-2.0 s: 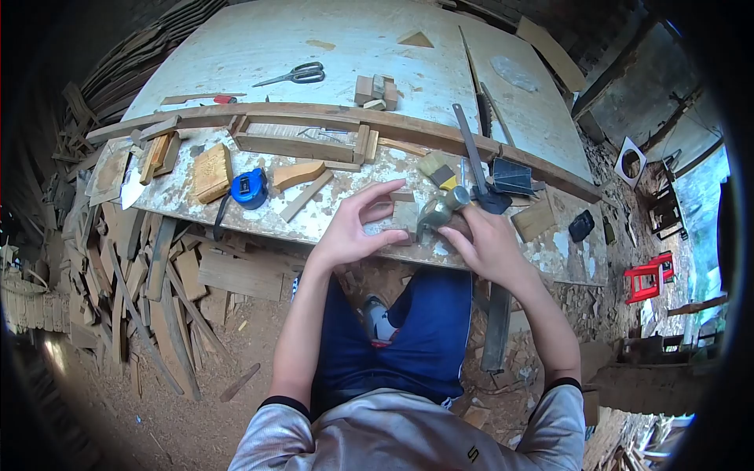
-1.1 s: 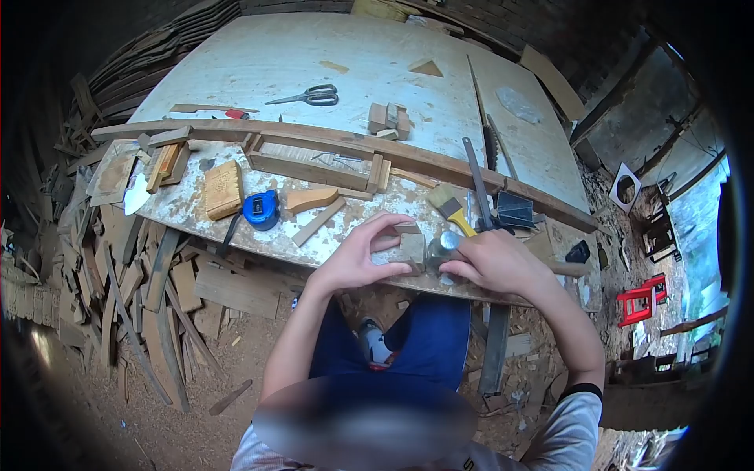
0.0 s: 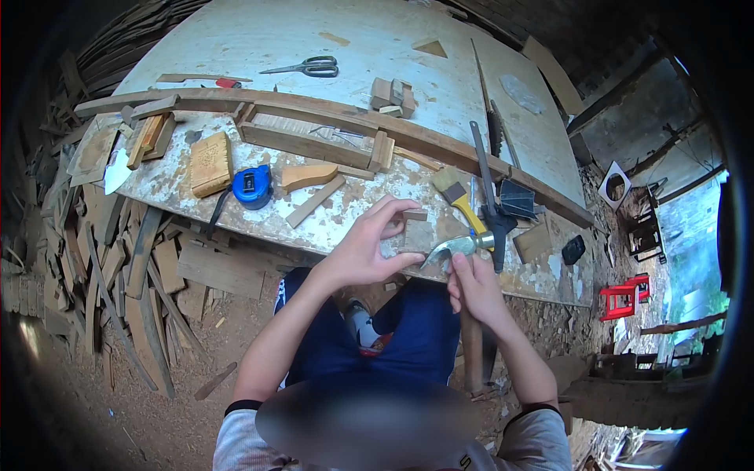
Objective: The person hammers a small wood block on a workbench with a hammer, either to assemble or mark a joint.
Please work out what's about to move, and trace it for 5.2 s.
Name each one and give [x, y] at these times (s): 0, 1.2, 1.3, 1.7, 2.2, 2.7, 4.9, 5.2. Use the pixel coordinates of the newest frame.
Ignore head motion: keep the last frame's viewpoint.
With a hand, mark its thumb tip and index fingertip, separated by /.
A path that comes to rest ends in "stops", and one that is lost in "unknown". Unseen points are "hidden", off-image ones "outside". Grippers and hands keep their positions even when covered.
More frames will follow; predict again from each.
claw hammer with wooden handle: [468, 283] [549, 295] [583, 300] [588, 242] [562, 200] [517, 232] hidden [508, 233]
small joined wood block: [417, 233] [408, 222] [409, 221] [409, 222] [409, 221] [409, 216] [431, 222] [431, 222]
left hand: [420, 258]/[419, 209] [409, 241]/[394, 197] [408, 239]/[394, 196] [406, 239]/[394, 194] [406, 239]/[397, 195] [396, 233]/[395, 187] [419, 208]/[411, 204] [412, 205]/[421, 197]
right hand: [456, 251]/[451, 274] [589, 277]/[559, 256] [629, 297]/[607, 261] [597, 234]/[587, 211] [549, 234]/[530, 217] [507, 237]/[495, 230] unknown

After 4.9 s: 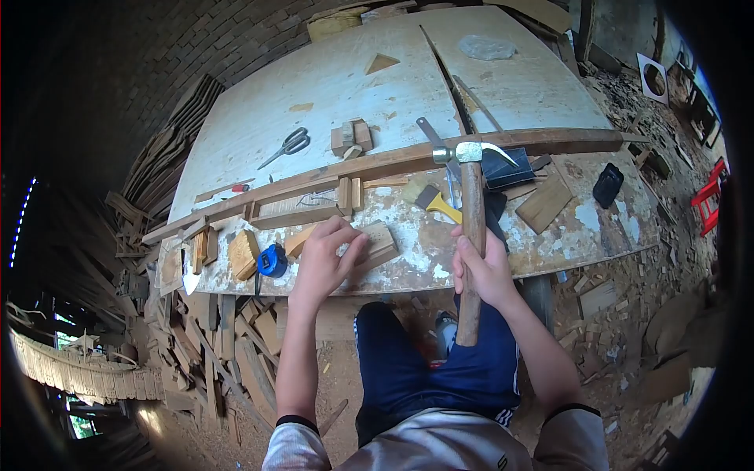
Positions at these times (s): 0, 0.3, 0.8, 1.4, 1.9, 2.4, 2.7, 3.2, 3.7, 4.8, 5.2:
claw hammer with wooden handle: hidden [473, 218] [473, 218] [475, 218] [476, 218] [475, 218] [476, 219] [476, 219] [475, 220] [415, 243] [413, 243]
left hand: [364, 238]/[359, 236] [364, 236]/[369, 225] [361, 240]/[362, 235] [358, 244]/[363, 234] [367, 230]/[366, 223] [369, 233]/[372, 223] [371, 236]/[374, 227] [369, 241]/[373, 232] [369, 244]/[374, 234] [371, 244]/[347, 211] [370, 245]/[349, 212]

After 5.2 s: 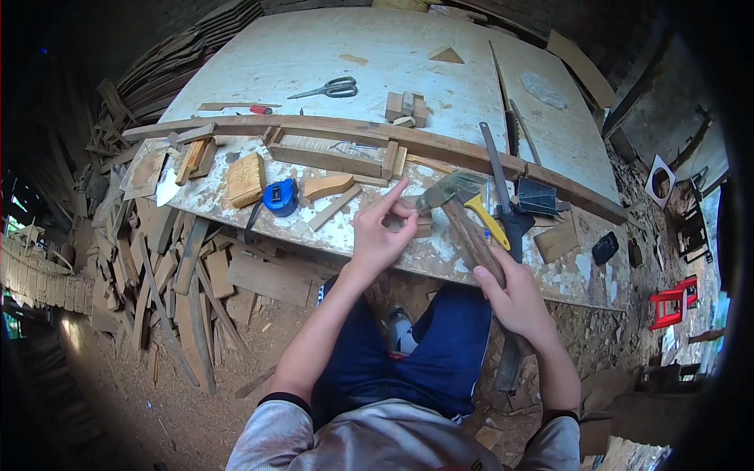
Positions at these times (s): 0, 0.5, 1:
left hand: [412, 217]/[407, 177] [411, 217]/[408, 179] [413, 218]/[394, 167]

